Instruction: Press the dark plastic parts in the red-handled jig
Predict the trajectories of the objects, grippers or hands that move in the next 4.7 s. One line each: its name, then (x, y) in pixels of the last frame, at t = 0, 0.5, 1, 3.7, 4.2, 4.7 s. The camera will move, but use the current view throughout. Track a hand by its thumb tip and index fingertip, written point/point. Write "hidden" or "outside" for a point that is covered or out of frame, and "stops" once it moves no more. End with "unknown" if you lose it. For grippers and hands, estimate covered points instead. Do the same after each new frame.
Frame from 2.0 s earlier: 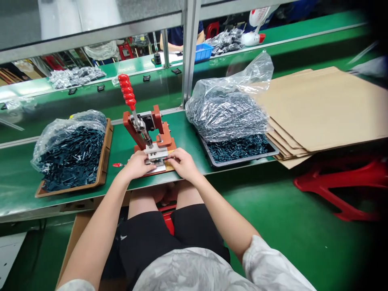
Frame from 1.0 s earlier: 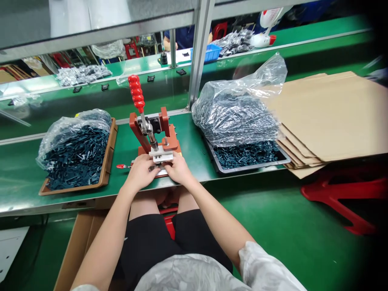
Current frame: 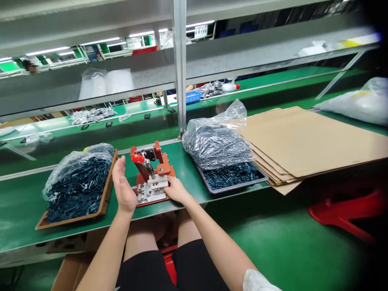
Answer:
large red ribbed press lever: (139, 161) (140, 169) (138, 136) stops
small dark plastic part: hidden hidden hidden (209, 170) (176, 185) (172, 184)
left hand: (122, 174)/(122, 157) (149, 164)/(154, 159) (134, 160)/(132, 147) (99, 200)/(100, 190) (148, 185)/(151, 186) (152, 187)/(155, 189)
right hand: (164, 186)/(157, 181) (165, 186)/(160, 185) (163, 187)/(157, 183) (212, 171)/(209, 171) (180, 186)/(178, 187) (175, 183)/(173, 182)

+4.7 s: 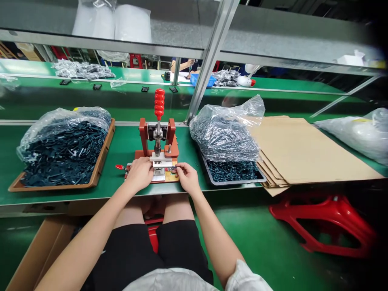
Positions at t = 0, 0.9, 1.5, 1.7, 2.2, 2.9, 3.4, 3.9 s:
large red ribbed press lever: (159, 103) (159, 103) (159, 103) (159, 103) (159, 103) (169, 150) (160, 101) (161, 103)
small dark plastic part: (173, 168) (159, 171) (158, 171) hidden hidden hidden hidden hidden
left hand: (152, 168)/(154, 170) (155, 175)/(155, 169) (156, 174)/(156, 172) (147, 173)/(148, 168) (149, 158)/(145, 147) (182, 150)/(178, 151) (157, 124)/(153, 103) (122, 158)/(131, 156)
right hand: (177, 168)/(174, 167) (161, 169)/(156, 165) (162, 169)/(156, 167) (162, 169)/(156, 167) (164, 168)/(160, 166) (166, 170)/(158, 164) (166, 168)/(160, 165) (164, 169)/(159, 162)

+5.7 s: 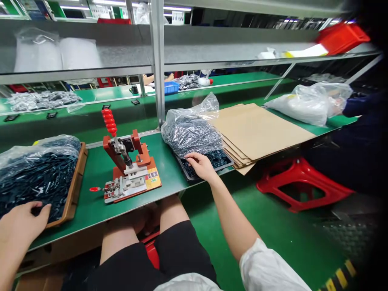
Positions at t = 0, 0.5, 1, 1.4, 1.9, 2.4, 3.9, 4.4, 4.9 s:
large red ribbed press lever: (110, 122) (110, 122) (110, 122) (110, 122) (110, 122) (110, 122) (110, 122) (114, 130) (102, 119)
small dark plastic part: (185, 158) (166, 174) (156, 172) (150, 176) (139, 182) (138, 184) hidden hidden hidden
flat dark plastic piece: hidden (88, 199) (131, 182) hidden hidden hidden hidden hidden hidden
left hand: (50, 206)/(43, 210) (84, 200)/(85, 189) (130, 180)/(133, 181) (132, 180)/(133, 180) (135, 188)/(135, 182) (135, 187)/(135, 183) unknown
right hand: (187, 158)/(184, 157) (170, 174)/(166, 173) (162, 173)/(156, 173) (155, 178)/(153, 177) (142, 178)/(141, 177) (139, 181)/(134, 180) (143, 177)/(139, 176) stops

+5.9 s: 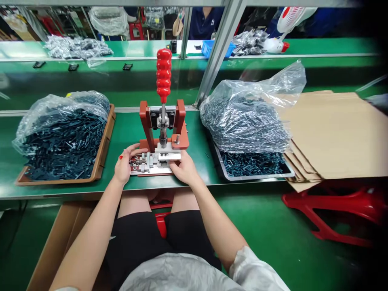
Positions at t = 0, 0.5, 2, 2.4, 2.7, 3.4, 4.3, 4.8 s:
left hand: (125, 148)/(139, 146) (135, 193)/(130, 181) (85, 160)/(77, 161) (82, 164)/(78, 161) (83, 163)/(82, 160) (83, 163)/(82, 158) unknown
right hand: (169, 160)/(165, 156) (169, 184)/(163, 183) (225, 156)/(222, 158) (225, 158)/(222, 152) (225, 158)/(221, 155) (226, 157)/(226, 157) (224, 151)/(228, 160) (239, 158)/(237, 159)

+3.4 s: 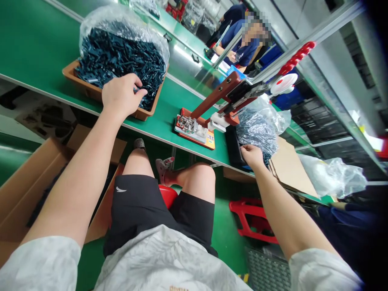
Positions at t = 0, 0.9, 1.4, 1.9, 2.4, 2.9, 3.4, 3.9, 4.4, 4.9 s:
small dark plastic part: hidden hidden (265, 145) (278, 142) (219, 136) (219, 135) (220, 136) (218, 137) (207, 133) (205, 130)
right hand: (241, 148)/(238, 149) (251, 140)/(249, 148) (265, 146)/(264, 146) (279, 148)/(276, 140) (221, 138)/(217, 136) (222, 139)/(217, 136) (225, 140)/(220, 137) (225, 139)/(220, 138) (210, 131)/(208, 125) (209, 130)/(207, 122)

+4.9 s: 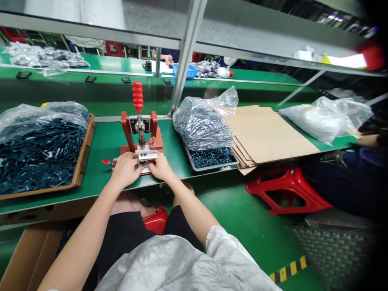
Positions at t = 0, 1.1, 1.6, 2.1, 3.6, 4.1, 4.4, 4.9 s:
large red ribbed press lever: (138, 96) (135, 106) (137, 103) (138, 100) stops
left hand: (144, 168)/(144, 166) (141, 112)/(135, 92) unknown

